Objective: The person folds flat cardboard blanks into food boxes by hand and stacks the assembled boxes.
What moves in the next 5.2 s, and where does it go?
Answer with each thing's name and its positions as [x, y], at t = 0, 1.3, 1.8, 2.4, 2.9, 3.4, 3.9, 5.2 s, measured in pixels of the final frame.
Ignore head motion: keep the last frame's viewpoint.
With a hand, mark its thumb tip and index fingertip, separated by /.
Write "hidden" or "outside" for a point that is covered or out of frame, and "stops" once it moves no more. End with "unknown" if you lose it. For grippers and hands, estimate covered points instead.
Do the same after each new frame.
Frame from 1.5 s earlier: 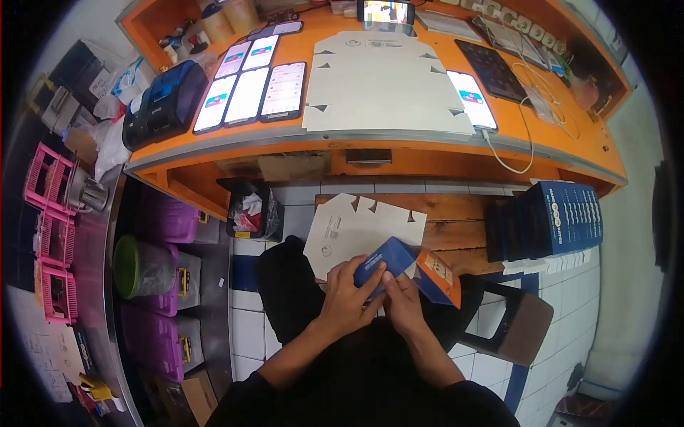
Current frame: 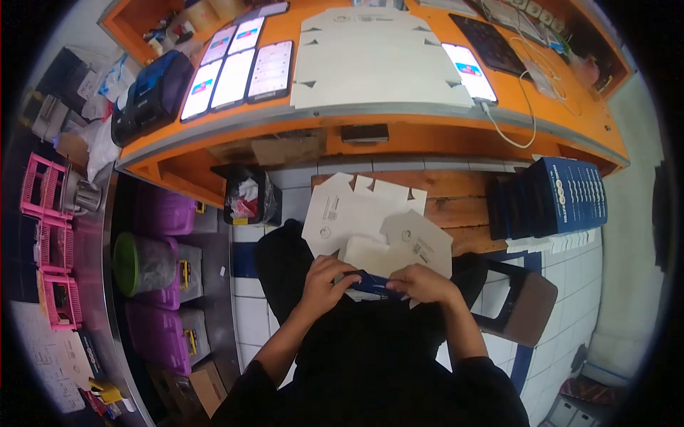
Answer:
blue and orange cardboard food box: [391, 258] [376, 231] [351, 225] [378, 245] [397, 268] [496, 217] [488, 214] [488, 214]
blue and orange cardboard food box: [359, 217] [359, 217] [359, 217] [359, 217] [359, 217] [359, 217] [371, 219] [380, 248]
left hand: [358, 278]/[353, 271] [377, 277]/[370, 274] [358, 263]/[353, 261] [348, 258]/[333, 241] [340, 250]/[347, 242] [343, 248]/[345, 239] [345, 262]/[349, 262] [371, 271]/[376, 264]
right hand: [389, 288]/[393, 288] [408, 274]/[410, 273] [398, 260]/[417, 234] [413, 257]/[426, 236] [417, 276]/[415, 256] [494, 240]/[487, 241] [376, 274]/[383, 246] [384, 279]/[383, 270]

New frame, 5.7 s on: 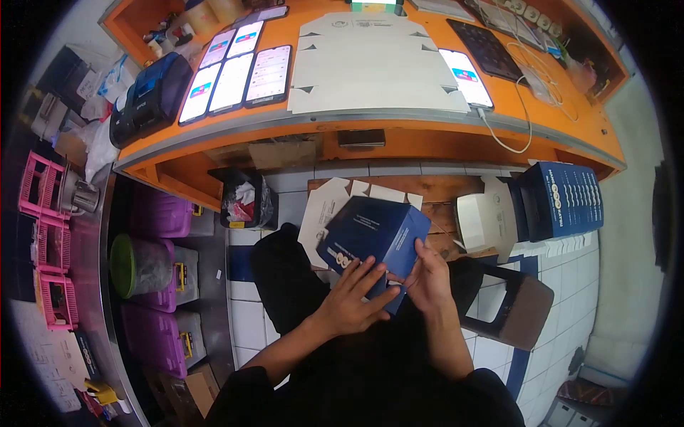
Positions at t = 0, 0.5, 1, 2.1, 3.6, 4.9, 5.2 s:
blue and orange cardboard food box: [376, 241] [405, 247] [400, 260] [381, 256] [492, 209] [487, 221] [487, 221]
blue and orange cardboard food box: [329, 209] [329, 209] [329, 209] [329, 209] [329, 209] [329, 209] [370, 229]
left hand: [388, 312]/[397, 286] [391, 269]/[390, 245] [383, 306]/[368, 234] [350, 285]/[346, 280] [368, 291]/[371, 273] [365, 299]/[366, 291] [368, 301]/[369, 295]
right hand: [420, 241]/[405, 231] [402, 254]/[383, 243] [420, 261]/[403, 254] [371, 290]/[374, 290] [472, 242]/[468, 230] [375, 283]/[374, 262] [373, 280]/[374, 267]

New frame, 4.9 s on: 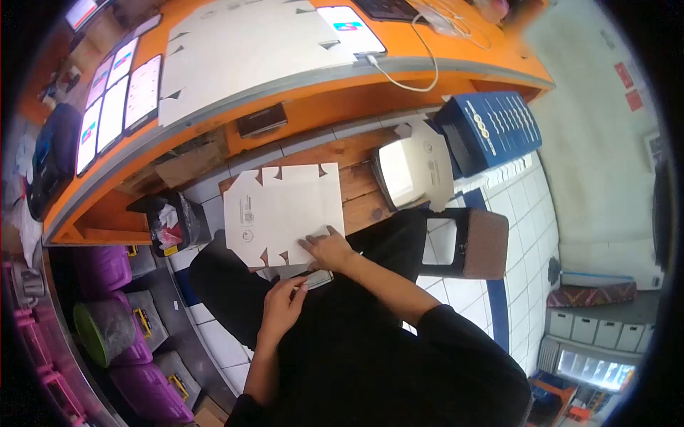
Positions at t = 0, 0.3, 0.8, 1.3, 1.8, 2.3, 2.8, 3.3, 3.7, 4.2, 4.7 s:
blue and orange cardboard food box: [286, 213] [286, 215] [296, 225] [303, 238] [329, 235] [316, 243] [307, 241] [309, 244] [305, 245] [297, 230] [269, 231]
left hand: [306, 287]/[305, 279] [309, 289]/[308, 282] [267, 246]/[261, 237] [290, 274]/[295, 265] [302, 277]/[292, 255] [314, 291]/[284, 252] [271, 269]/[282, 258] [277, 293]/[275, 281] [284, 281]/[275, 275] [287, 274]/[279, 272] [284, 266]/[277, 265]
right hand: [315, 265]/[307, 244] [311, 262]/[308, 249] [308, 256]/[303, 252] [302, 283]/[297, 270] [307, 236]/[293, 243] [304, 248]/[293, 244] [304, 299]/[288, 256] [312, 281]/[311, 280] [302, 284]/[310, 280] [324, 257]/[323, 258] [310, 259]/[313, 238]

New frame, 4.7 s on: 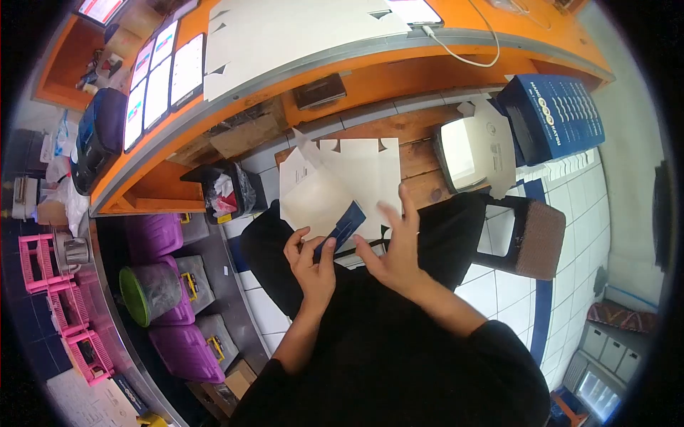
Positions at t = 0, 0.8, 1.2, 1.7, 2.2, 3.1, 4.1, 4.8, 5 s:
blue and orange cardboard food box: [321, 205] [356, 228] [353, 231] [344, 225] [357, 218] [483, 150] stops
blue and orange cardboard food box: [358, 176] [358, 176] [358, 176] [358, 176] [358, 176] [358, 176] [282, 204] [236, 245] [226, 259]
left hand: [333, 242]/[327, 241] [301, 232]/[274, 213] [308, 233]/[304, 216] [300, 226]/[309, 219] [317, 225]/[326, 229] [302, 225]/[319, 228] [345, 259]/[342, 262] [317, 222]/[308, 212] [336, 223]/[330, 214]
right hand: [360, 238]/[365, 217] [393, 216]/[398, 192] [399, 208]/[390, 196] [384, 211]/[384, 196] [384, 214]/[383, 210] [500, 196]/[489, 195] [356, 227]/[360, 226] [359, 227]/[353, 222] [354, 230]/[348, 210]

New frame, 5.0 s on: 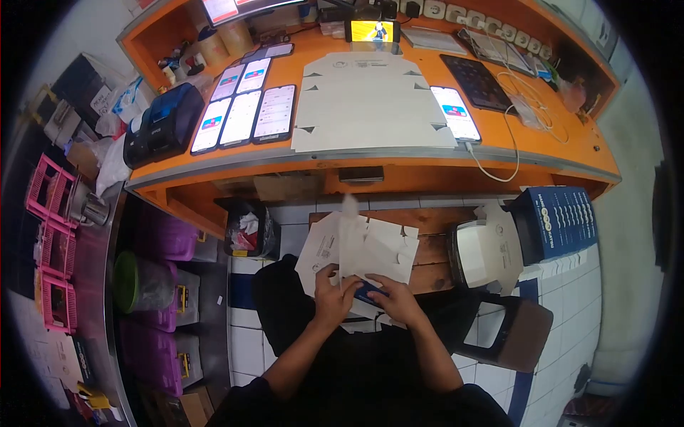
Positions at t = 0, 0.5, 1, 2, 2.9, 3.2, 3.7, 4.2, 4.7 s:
blue and orange cardboard food box: [358, 262] [368, 268] [388, 275] [384, 290] [380, 286] [377, 287] [372, 263] [437, 253] [492, 241]
left hand: [357, 284]/[355, 276] [360, 300]/[361, 290] [374, 326]/[374, 295] [356, 321]/[360, 292] [345, 316]/[339, 312] [341, 313]/[336, 306] [353, 310]/[347, 308] [369, 320]/[372, 308] [358, 317]/[361, 307]
right hand: [370, 294]/[368, 277] [364, 307]/[365, 289] [405, 272]/[390, 267] [383, 291]/[376, 271] [361, 320]/[368, 320] [367, 322]/[371, 319] [389, 300]/[389, 300] [420, 302]/[414, 289] [453, 286]/[457, 264]

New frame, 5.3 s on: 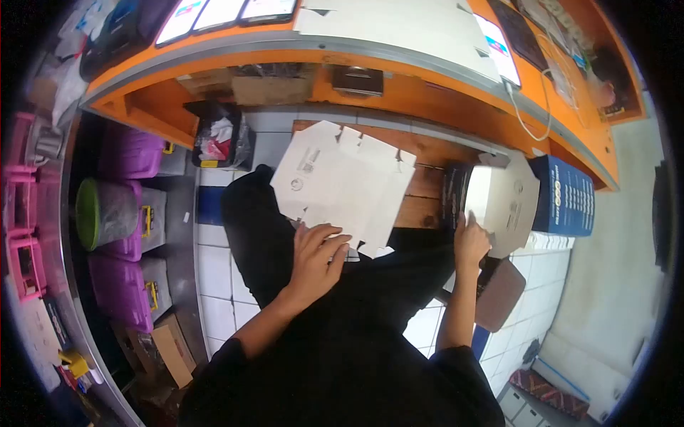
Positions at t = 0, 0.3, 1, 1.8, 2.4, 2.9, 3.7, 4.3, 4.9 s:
blue and orange cardboard food box: [344, 187] [344, 187] [345, 189] [339, 216] [347, 226] [337, 227] [335, 254] [338, 248] [354, 225]
left hand: [343, 246]/[346, 237] [341, 241]/[342, 232] [314, 229]/[310, 223] [337, 238]/[349, 220] [335, 252]/[337, 242] [338, 254]/[340, 249] [335, 289]/[338, 286] [332, 287]/[333, 280] [356, 310]/[368, 276]
right hand: [465, 215]/[472, 215] [353, 244]/[362, 218] [371, 224]/[366, 222] [363, 245]/[356, 242] [352, 262]/[347, 239] [348, 275]/[344, 253] [346, 299]/[339, 279] [337, 302]/[338, 286] [403, 227]/[394, 219]

